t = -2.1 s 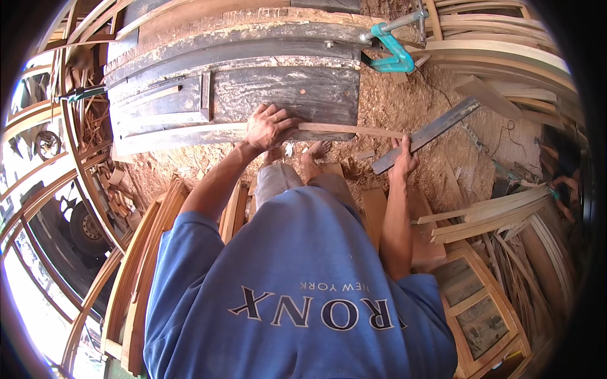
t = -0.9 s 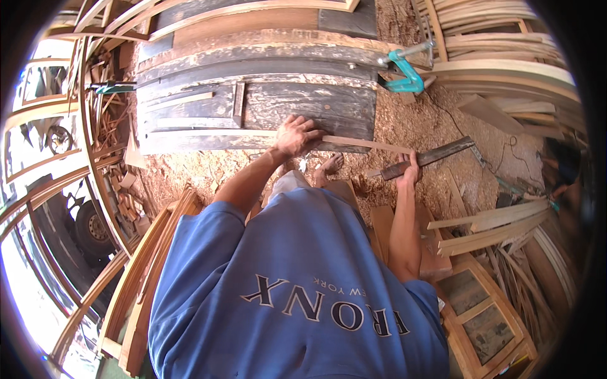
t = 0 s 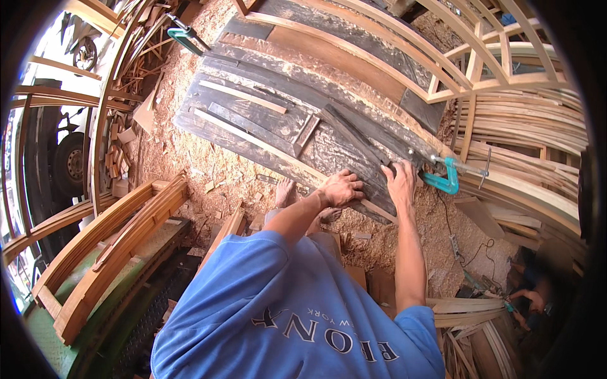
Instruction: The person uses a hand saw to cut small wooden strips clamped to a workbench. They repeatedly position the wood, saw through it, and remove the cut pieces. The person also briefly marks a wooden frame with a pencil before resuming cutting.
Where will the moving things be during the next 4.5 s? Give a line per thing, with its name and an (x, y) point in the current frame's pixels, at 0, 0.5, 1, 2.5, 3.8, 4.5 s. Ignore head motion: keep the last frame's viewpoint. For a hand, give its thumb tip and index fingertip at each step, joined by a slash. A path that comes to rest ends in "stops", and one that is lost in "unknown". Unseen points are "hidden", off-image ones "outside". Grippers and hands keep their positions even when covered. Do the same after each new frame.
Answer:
hand saw: (356, 137) (357, 142) (357, 142) (357, 142) (381, 166) (418, 226)
long wooden strip: (294, 163) (274, 154) (298, 166) (307, 169) (316, 176) (354, 192)
short wooden strip: (360, 201) (318, 176) (368, 204) (375, 207) (305, 129) (305, 129)
dark pencil: (269, 93) (272, 92) (377, 147) (312, 112) stops
left hand: (354, 203)/(361, 197) (362, 196)/(369, 188) (357, 203)/(361, 198) (358, 205)/(361, 197) (346, 197)/(350, 191) (384, 211)/(389, 205)
right hand: (384, 165)/(397, 162) (282, 100)/(282, 102) (365, 155)/(366, 149) (380, 213)/(382, 195) (388, 196)/(395, 191) (393, 264)/(409, 249)

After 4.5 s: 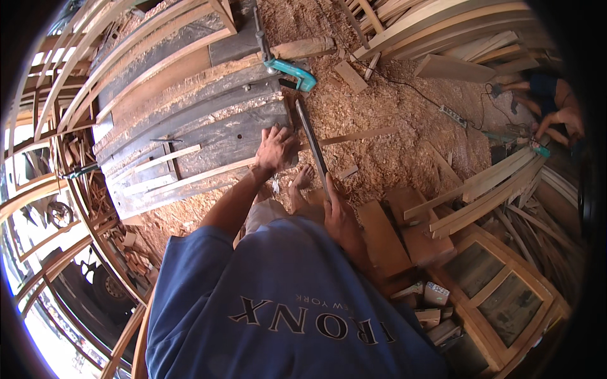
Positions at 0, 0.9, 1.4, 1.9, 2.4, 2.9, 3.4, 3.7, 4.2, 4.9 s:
hand saw: (313, 147) (299, 158) (295, 152) (301, 154) (296, 147) (301, 155) (304, 165) (291, 137) (304, 162) (306, 178)
left hand: (295, 152)/(296, 143) (300, 153)/(302, 145) (298, 151)/(300, 144) (297, 152)/(297, 145) (297, 156)/(296, 147) (296, 166)/(298, 145) (298, 158)/(297, 148) stops
right hand: (327, 202)/(334, 174) (322, 217)/(327, 185) (317, 210)/(324, 179) (325, 221)/(328, 189) (321, 212)/(324, 180) (322, 218)/(328, 187) (325, 226)/(327, 194) (315, 199)/(318, 166) (325, 230)/(328, 197) (323, 230)/(328, 197)

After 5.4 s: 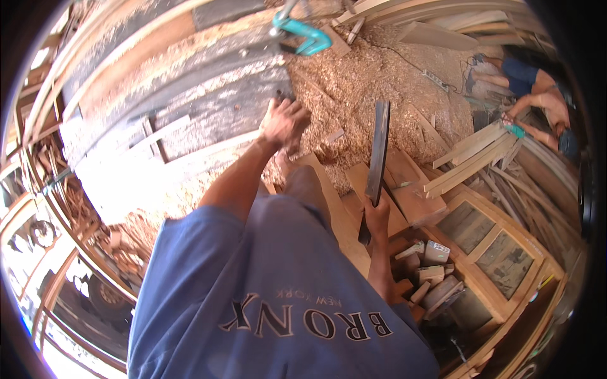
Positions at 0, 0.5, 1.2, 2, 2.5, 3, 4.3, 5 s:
hand saw: (377, 161) (335, 119) (325, 89) (369, 99) (204, 88) (221, 79) (231, 78) (231, 78)
long wooden strip: (228, 144) (193, 162) (192, 161) (190, 160) (190, 160) (196, 154) (201, 153) (201, 153)
short wooden strip: hidden (320, 81) (314, 80) (306, 92) (116, 171) (112, 176) stops
dark pencil: (146, 119) (146, 119) (146, 119) (146, 119) (146, 119) (146, 119) (157, 112) (231, 114)
left hand: (306, 127)/(307, 116) (277, 142)/(285, 133) (278, 128)/(283, 121) (321, 159)/(304, 128) (123, 161)/(128, 157) (141, 174)/(137, 170) (127, 156)/(123, 154) (125, 145)/(127, 144)
right hand: (364, 197)/(366, 190) (333, 132)/(333, 136) (322, 104)/(323, 105) (322, 148)/(324, 142) (229, 129)/(239, 119) (261, 95)/(252, 69) (173, 113)/(172, 109) (239, 115)/(241, 104)

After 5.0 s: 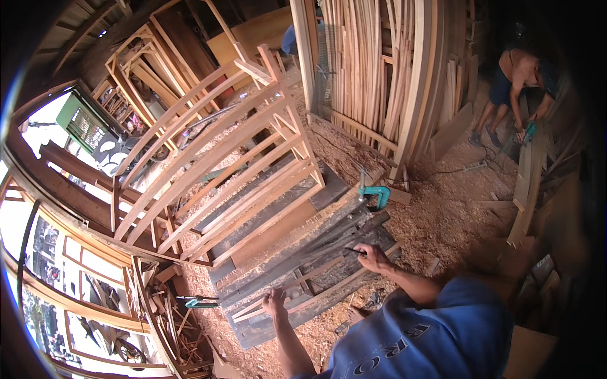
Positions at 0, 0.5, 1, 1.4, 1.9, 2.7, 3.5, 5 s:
short wooden strip: (308, 276) (376, 262) (373, 261) (370, 264) (371, 264) (376, 260) (373, 261) (312, 275)
dark pencil: (355, 251) (425, 234) (411, 233) (410, 234) (402, 235) (408, 231) (350, 257) (326, 270)
left hand: (275, 289)/(275, 289) (338, 285)/(339, 285) (336, 282)/(338, 282) (333, 284)/(331, 283) (337, 287)/(338, 282) (369, 269)/(366, 261) (370, 266)/(371, 259) (309, 279)/(310, 272)
right hand: (358, 255)/(357, 249) (405, 245)/(403, 240) (397, 241)/(394, 242) (393, 244)/(393, 244) (395, 242)/(399, 245) (406, 235)/(407, 236) (367, 239)/(367, 243) (346, 259)/(343, 253)

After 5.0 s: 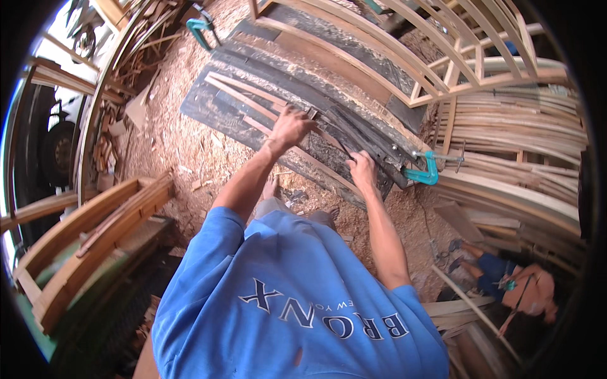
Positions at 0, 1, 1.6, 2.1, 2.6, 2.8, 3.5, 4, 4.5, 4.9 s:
hand saw: (360, 142) (360, 142) (360, 143) (365, 203) (364, 212) (376, 221) (397, 241) (385, 223) (391, 218) (391, 224)
long wooden strip: (305, 156) (309, 161) (322, 173) (328, 178) (332, 180) (338, 182) (378, 204) stops
short wooden strip: (315, 130) (297, 103) stops
dark pencil: (345, 151) (322, 147) (322, 147) (324, 156) (345, 134) (337, 127) stops
left hand: (306, 129)/(314, 126) (307, 166)/(315, 160) (315, 176)/(321, 166) (307, 162)/(313, 155) (333, 154)/(336, 147) (325, 181)/(330, 172) (368, 205)/(376, 200) (374, 204)/(376, 199) (377, 206)/(376, 203) (377, 207)/(375, 205)
right hand: (348, 160)/(352, 153) (367, 172)/(377, 158) (381, 177)/(386, 167) (349, 236)/(354, 238) (349, 247)/(349, 247) (357, 255)/(353, 255) (372, 273)/(371, 269) (371, 261)/(384, 249) (377, 258)/(388, 246) (376, 266)/(388, 252)

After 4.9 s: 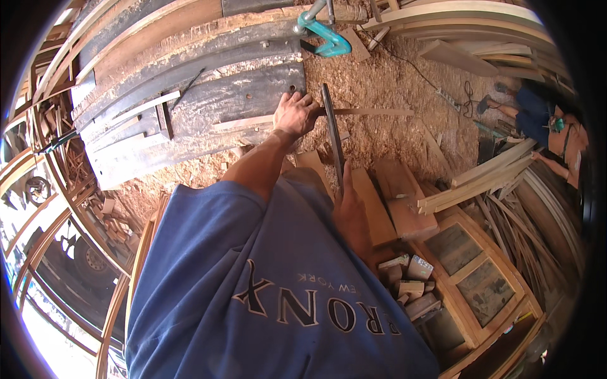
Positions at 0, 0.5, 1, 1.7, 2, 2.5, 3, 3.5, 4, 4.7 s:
hand saw: (334, 133) (336, 140) (333, 126) (355, 156) (337, 127) (328, 104) (326, 107) (325, 99) (326, 101) (329, 135)
left hand: (315, 114)/(313, 111) (315, 113)/(314, 110) (314, 115)/(313, 111) (313, 117)/(309, 112) (314, 111)/(307, 108) (311, 112)/(307, 107) (310, 116)/(306, 113) (307, 112)/(308, 105) (307, 119)/(310, 106) (303, 119)/(309, 105)
right hand: (339, 197)/(351, 169) (338, 193)/(348, 162) (342, 193)/(348, 160) (351, 218)/(361, 186) (346, 187)/(351, 159) (340, 174)/(347, 139) (339, 175)/(344, 143) (332, 163)/(338, 131) (326, 166)/(335, 136) (329, 193)/(339, 159)

